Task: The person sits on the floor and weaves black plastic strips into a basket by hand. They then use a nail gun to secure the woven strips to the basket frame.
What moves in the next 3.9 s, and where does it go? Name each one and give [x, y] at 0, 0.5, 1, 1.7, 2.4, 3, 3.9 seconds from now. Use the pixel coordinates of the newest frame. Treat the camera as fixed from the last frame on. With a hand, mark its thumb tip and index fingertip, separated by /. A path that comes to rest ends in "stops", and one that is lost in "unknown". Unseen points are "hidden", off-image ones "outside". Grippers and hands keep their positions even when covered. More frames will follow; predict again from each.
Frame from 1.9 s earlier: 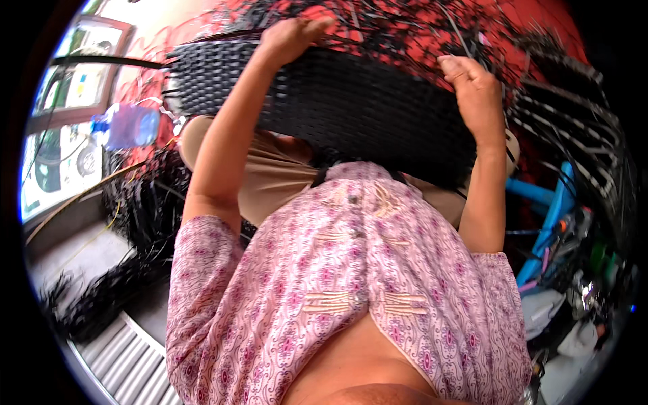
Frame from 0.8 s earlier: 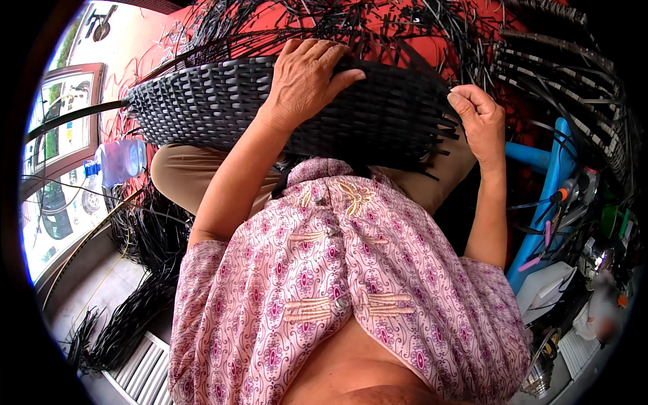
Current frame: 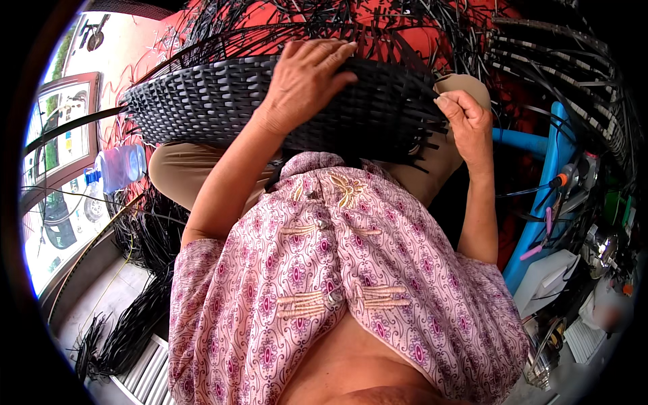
black woven basket: [292, 104] [287, 103] [266, 101] [277, 101] [288, 97] [290, 97] [282, 92]
left hand: [350, 74]/[352, 42] [358, 73]/[361, 46] [382, 91]/[369, 42] [183, 50]/[168, 38] [362, 63]/[356, 39] [383, 81]/[376, 38] [406, 95]/[395, 53]
right hand: [440, 98]/[440, 102] [465, 88]/[471, 80] [444, 93]/[452, 94] [442, 104]/[457, 110] [432, 114]/[451, 103] [429, 104]/[443, 104] [438, 113]/[440, 107]

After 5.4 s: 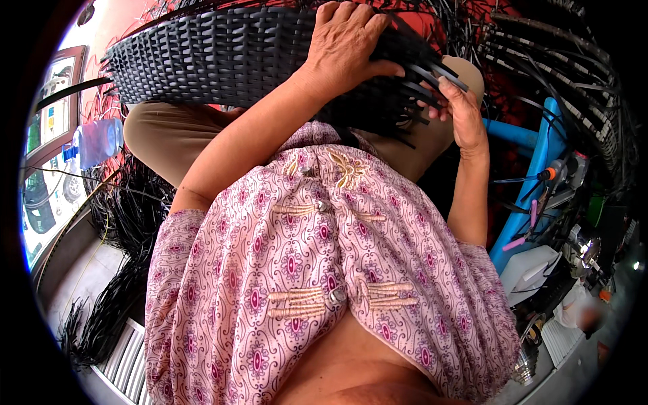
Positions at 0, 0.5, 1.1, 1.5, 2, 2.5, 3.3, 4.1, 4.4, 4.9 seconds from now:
black woven basket: [271, 61] [258, 61] [268, 59] [272, 59] [282, 51] [280, 48] [279, 48] [282, 49] [262, 45] [237, 44]
left hand: [403, 67]/[395, 20] [399, 55]/[392, 15] [385, 34]/[371, 6] [399, 48]/[395, 20] [404, 34]/[396, 8] [405, 59]/outside [404, 62]/[402, 0] [404, 61]/outside [406, 63]/outside [361, 6]/outside
right hand: [438, 79]/[422, 84] [424, 90]/[433, 88] [411, 86]/[431, 93] [431, 94]/[431, 106] [429, 80]/[429, 67] [429, 76]/[435, 71] [434, 73]/[427, 84] [423, 84]/[430, 97] [426, 93]/[428, 96] [434, 92]/[432, 98]

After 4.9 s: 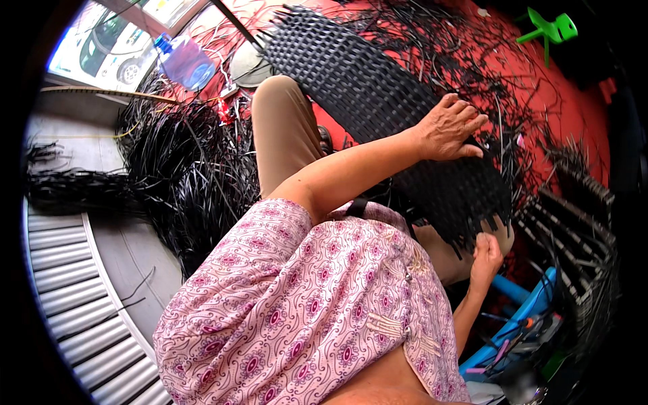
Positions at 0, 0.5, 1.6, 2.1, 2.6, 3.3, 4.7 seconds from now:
black woven basket: [390, 116] [383, 111] [364, 92] [354, 90] [354, 81] [375, 101] [466, 106]
left hand: [482, 157]/[484, 117] [379, 33]/[370, 27] [377, 6]/outside [387, 70]/[390, 59] [376, 54]/[380, 31] outside [425, 106]/[427, 130]
right hand: [482, 235]/[478, 238] [483, 239]/[478, 245] [532, 186]/[535, 194] [459, 128]/[470, 141] [463, 131]/[472, 145] [457, 121]/[468, 138] [508, 142]/[510, 157]

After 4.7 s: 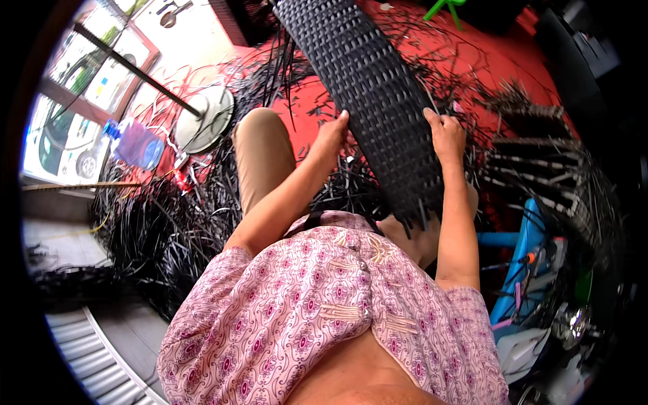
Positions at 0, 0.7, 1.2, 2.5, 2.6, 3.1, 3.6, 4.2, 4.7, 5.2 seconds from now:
black woven basket: [375, 96] [388, 110] [389, 71] [382, 100] [384, 100] [393, 102] [401, 95] [400, 101] [396, 107] [401, 102]
left hand: [343, 112]/[352, 131] [366, 154]/[366, 146] [365, 146]/[366, 131] [338, 80]/[341, 82] [335, 90]/[340, 87] [315, 120]/[320, 97] [424, 171]/[434, 115] [422, 164]/[438, 160] [417, 170]/[430, 169] [418, 173]/[427, 171]
right hand: [426, 109]/[437, 122] [420, 85]/[434, 82] [436, 128]/[431, 121] [451, 109]/[420, 101] [447, 117]/[420, 109] [441, 163]/[439, 160] [402, 169]/[410, 164] [484, 229]/[474, 221] [454, 229]/[461, 216] [416, 214]/[407, 215]

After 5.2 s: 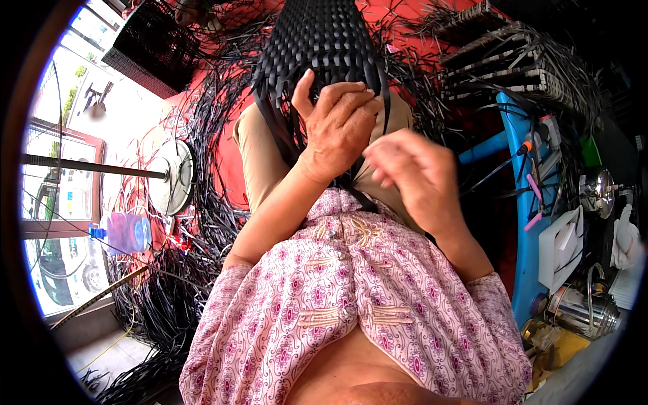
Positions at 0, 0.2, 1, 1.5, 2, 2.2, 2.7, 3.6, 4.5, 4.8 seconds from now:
black woven basket: [319, 56] [318, 56] [322, 71] [324, 71] [321, 72] [327, 72] [336, 64] [338, 64] [315, 51] [323, 52]
left hand: [371, 110]/[377, 104] [371, 109]/[379, 99] [375, 151]/[375, 145] [365, 88]/[373, 114] [376, 83]/[378, 103] [382, 89]/[387, 103] [379, 98]/[387, 112] [372, 93]/[370, 118] [393, 100]/[392, 120] [402, 99]/[395, 120]
right hand: [386, 145]/[379, 152] [366, 145]/[356, 147] [379, 93]/[370, 109] [376, 99]/[367, 118] [395, 104]/[391, 118] [394, 110]/[384, 120] [403, 131]/[400, 142] [534, 177]/[543, 175] [562, 154]/[565, 157] [593, 136]/[595, 141]

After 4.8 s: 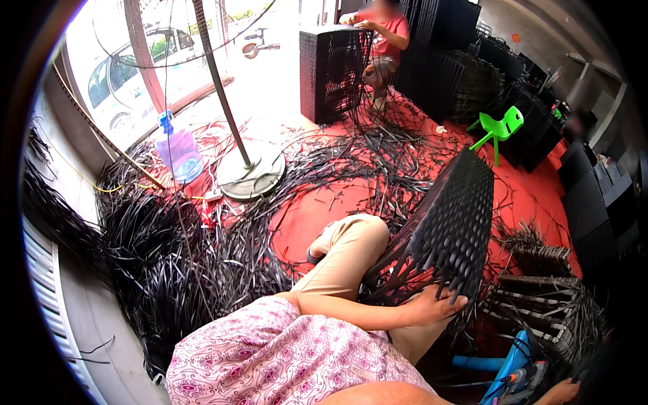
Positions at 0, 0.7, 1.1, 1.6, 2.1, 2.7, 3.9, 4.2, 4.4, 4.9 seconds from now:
black woven basket: [446, 231] [441, 225] [445, 225] [443, 227] [442, 224] [443, 230] [439, 252] stops
gray and red nail gun: [533, 377] [533, 377] [533, 377] [533, 377] [536, 364] outside [508, 391] [465, 370] [449, 357] [457, 349]
left hand: [465, 301]/[448, 311] [456, 296]/[444, 308] [458, 298]/[442, 309] [458, 297]/[447, 309] [456, 298]/[446, 305] [463, 297]/[451, 307] [458, 293]/[451, 305] [457, 296]/[447, 307] [450, 297]/[452, 303] [449, 299]/[445, 303]
right hand: [572, 376]/[571, 380] [532, 368]/[533, 373] [533, 400]/[537, 403] [518, 360]/[519, 363] [525, 364]/[525, 368] [560, 380]/[558, 384] [484, 386]/[479, 389] [424, 372]/[429, 372] [409, 365]/[416, 367] [413, 358]/[436, 351]

